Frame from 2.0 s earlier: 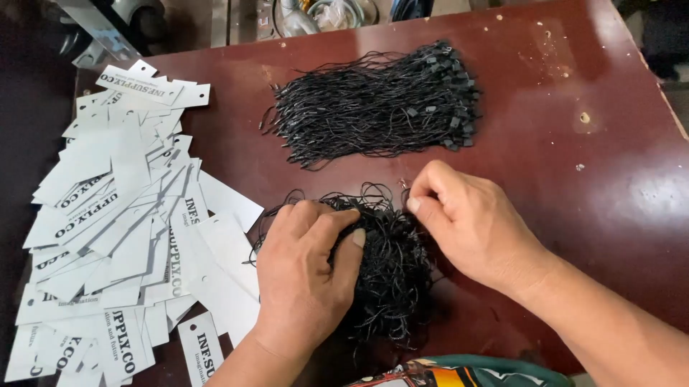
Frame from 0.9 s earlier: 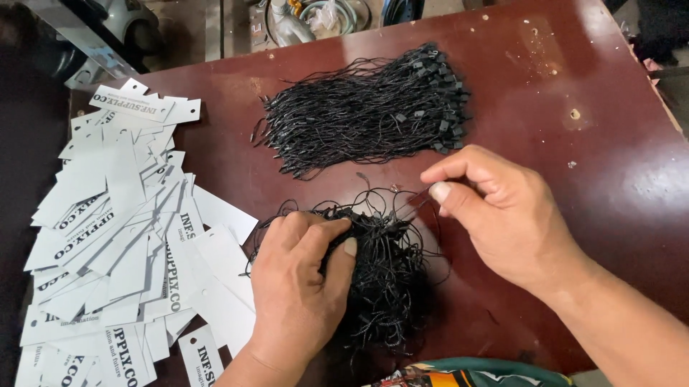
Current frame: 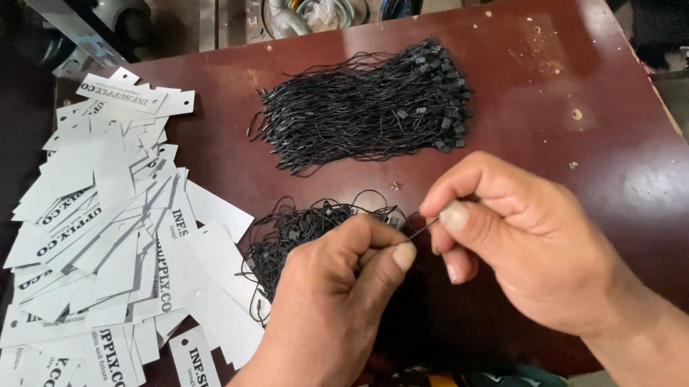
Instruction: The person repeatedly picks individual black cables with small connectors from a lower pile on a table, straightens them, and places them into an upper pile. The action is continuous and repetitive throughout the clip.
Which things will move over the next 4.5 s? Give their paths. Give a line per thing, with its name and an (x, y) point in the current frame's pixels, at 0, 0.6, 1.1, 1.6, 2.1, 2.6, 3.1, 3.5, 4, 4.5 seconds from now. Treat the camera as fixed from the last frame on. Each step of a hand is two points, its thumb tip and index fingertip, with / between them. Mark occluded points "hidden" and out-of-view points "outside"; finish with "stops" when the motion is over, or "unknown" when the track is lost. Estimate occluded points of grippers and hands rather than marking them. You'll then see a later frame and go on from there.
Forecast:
black cord with small connector: (416, 233) (503, 190) (424, 203) (372, 156) (368, 105) (368, 79) (364, 82) hidden hidden hidden
black cord with small connector: hidden hidden hidden hidden hidden hidden hidden hidden (386, 217) (401, 221)
left hand: (408, 253)/(401, 268) (370, 251)/(347, 209) (335, 247)/(346, 254) (272, 183)/(275, 197) (262, 134)/(269, 140) (272, 99)/(269, 109) (275, 101)/(273, 111) (293, 151)/(299, 138) (354, 217)/(353, 203) (354, 218)/(354, 207)
right hand: (442, 213)/(430, 216) (635, 141)/(606, 119) (494, 189)/(492, 174) (469, 127)/(478, 115) (465, 77)/(469, 73) (457, 55)/(457, 54) (452, 63)/(451, 60) (405, 211)/(400, 210) (408, 227)/(397, 220) (431, 218)/(419, 207)

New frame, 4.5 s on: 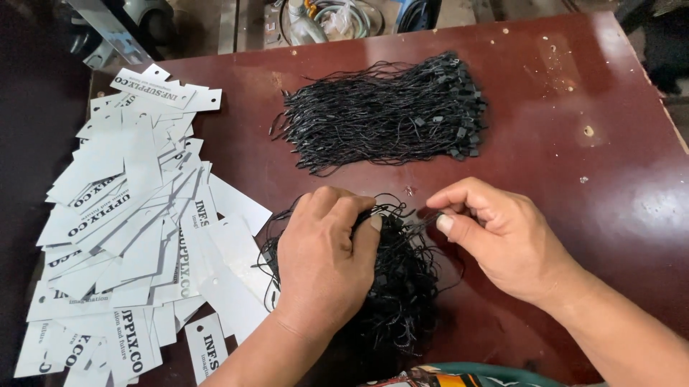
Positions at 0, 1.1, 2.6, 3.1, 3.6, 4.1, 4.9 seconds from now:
black cord with small connector: (416, 224) (433, 241) (393, 181) (400, 65) (390, 77) hidden hidden
left hand: (373, 216)/(371, 206) (462, 274)/(467, 216) (284, 201)/(276, 214) (300, 79)/(293, 87) (300, 84)/(295, 90) (289, 119)/(283, 98) (377, 221)/(377, 216)
right hand: (446, 222)/(433, 210) (435, 242)/(460, 252) (495, 165)/(494, 154) (494, 54)/(509, 59) (473, 67)/(475, 62) (501, 111)/(497, 93) (447, 233)/(448, 234)

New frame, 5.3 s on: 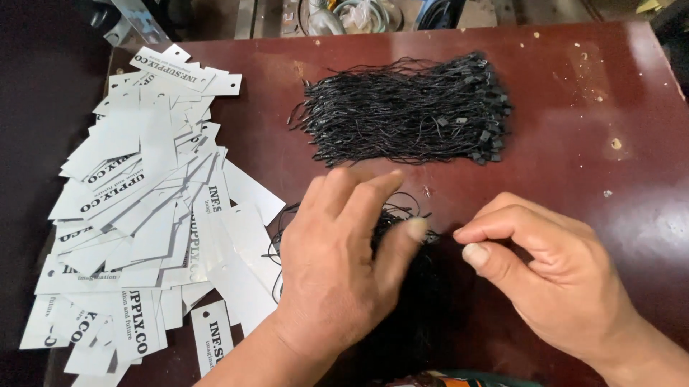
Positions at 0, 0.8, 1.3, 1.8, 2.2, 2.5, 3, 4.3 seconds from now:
black cord with small connector: (444, 239) (464, 236) (461, 218) (482, 267) (464, 227) (479, 239) (501, 184) (467, 90)
left hand: (421, 219)/(400, 179) (403, 235)/(413, 229) (367, 222)/(391, 214) (486, 280)/(485, 283) (388, 211)/(392, 223) (399, 206)/(367, 123) (356, 210)/(360, 232) (383, 123)/(388, 143)
right hand: (468, 248)/(460, 243) (544, 239)/(548, 225) (561, 219)/(546, 201) (522, 282)/(535, 253) (559, 263)/(546, 237) (552, 266)/(556, 240) (645, 178)/(631, 161) (548, 51)/(553, 41)

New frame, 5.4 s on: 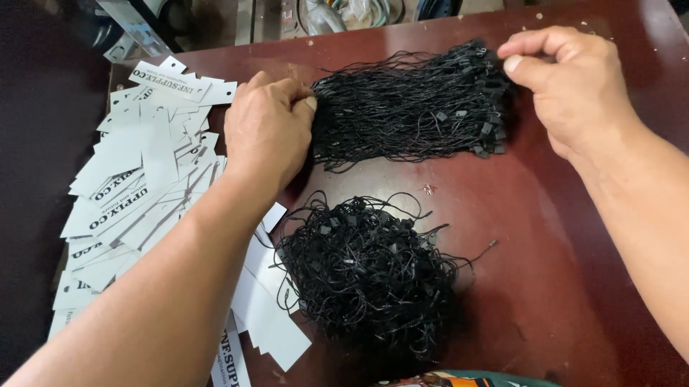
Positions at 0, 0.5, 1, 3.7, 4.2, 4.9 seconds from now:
black cord with small connector: hidden hidden (430, 239) (518, 210) (473, 243) (477, 237)
left hand: (308, 100)/(309, 109) (393, 232)/(390, 217) (391, 231)/(389, 220) (432, 260)/(426, 230) (469, 265)/(467, 229) (487, 271)/(483, 235)
right hand: (508, 66)/(504, 52) (438, 245)/(428, 231) (446, 239)/(448, 244) (598, 193)/(598, 186) (514, 224)/(516, 210) (517, 226)/(520, 211)

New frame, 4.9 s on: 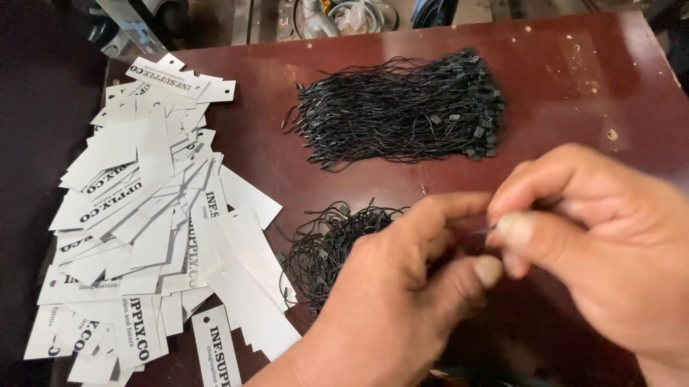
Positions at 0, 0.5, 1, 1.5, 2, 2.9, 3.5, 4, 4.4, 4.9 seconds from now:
black cord with small connector: (474, 233) (401, 163) (412, 67) (403, 85) hidden hidden hidden hidden hidden hidden
black cord with small connector: hidden hidden hidden hidden hidden hidden (457, 250) (440, 262) (457, 260) (477, 273)
left hand: (484, 265)/(480, 230) (302, 175)/(303, 187) (311, 73)/(312, 79) (312, 94)/(311, 95) (380, 193)/(380, 171) (398, 222)/(397, 209) (395, 221)/(395, 209) stops
right hand: (512, 223)/(515, 209) (498, 152)/(509, 151) (503, 62)/(509, 66) (490, 77)/(491, 71) (466, 262)/(469, 240) (511, 233)/(505, 228) (475, 254)/(468, 247) (454, 268)/(447, 250) (480, 255)/(477, 242) (508, 262)/(482, 238)

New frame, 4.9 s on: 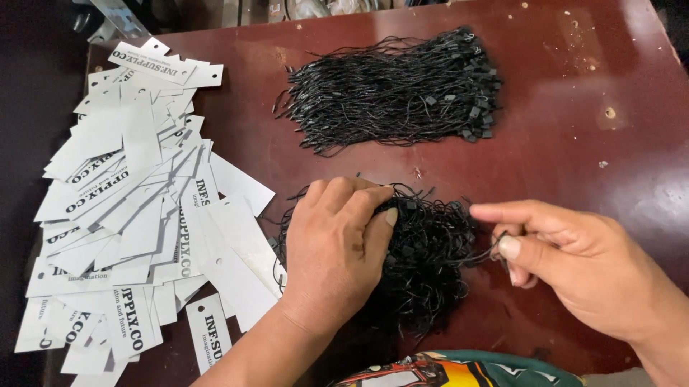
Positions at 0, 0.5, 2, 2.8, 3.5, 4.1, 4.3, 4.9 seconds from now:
black cord with small connector: (474, 257) (466, 233) (492, 179) (473, 167) (521, 161) (406, 27) (396, 43) (391, 64)
left hand: (390, 210)/(390, 193) (399, 217)/(387, 181) (406, 226)/(412, 243) (360, 199)/(358, 222) (417, 234)/(421, 247) (296, 39)/(303, 48) (293, 52)/(298, 56) (298, 76)/(303, 78)
right hand: (505, 245)/(479, 221) (499, 217)/(491, 206) (583, 139)/(577, 135) (596, 139)/(571, 133) (649, 94)/(621, 78) (514, 19)/(533, 15) (487, 27)/(501, 13) (475, 47)/(472, 40)

